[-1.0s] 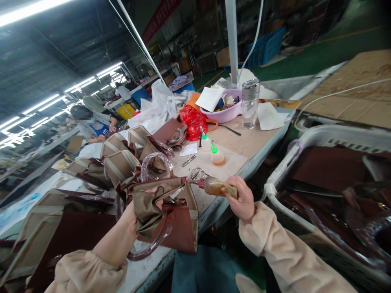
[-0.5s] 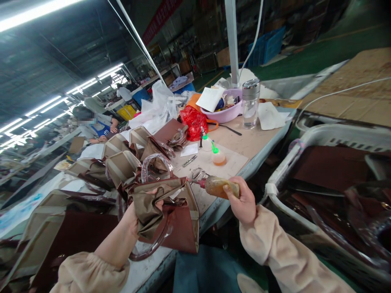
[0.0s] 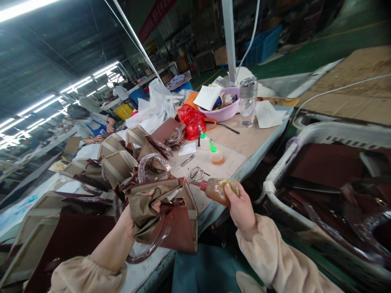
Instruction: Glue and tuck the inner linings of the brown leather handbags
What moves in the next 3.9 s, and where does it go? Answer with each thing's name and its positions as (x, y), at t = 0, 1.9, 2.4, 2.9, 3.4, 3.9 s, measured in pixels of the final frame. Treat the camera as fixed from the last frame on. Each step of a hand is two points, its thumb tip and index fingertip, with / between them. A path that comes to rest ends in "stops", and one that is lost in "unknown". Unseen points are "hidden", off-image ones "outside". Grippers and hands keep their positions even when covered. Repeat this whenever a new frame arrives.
brown leather handbag with olive lining: hidden hidden hidden (80, 260) (179, 292) (180, 288)
amber glue bottle with red nozzle: (220, 190) (220, 202) (246, 225) outside outside outside
right hand: (226, 186)/(225, 184) (224, 199)/(225, 198) (247, 221)/(245, 216) outside outside outside

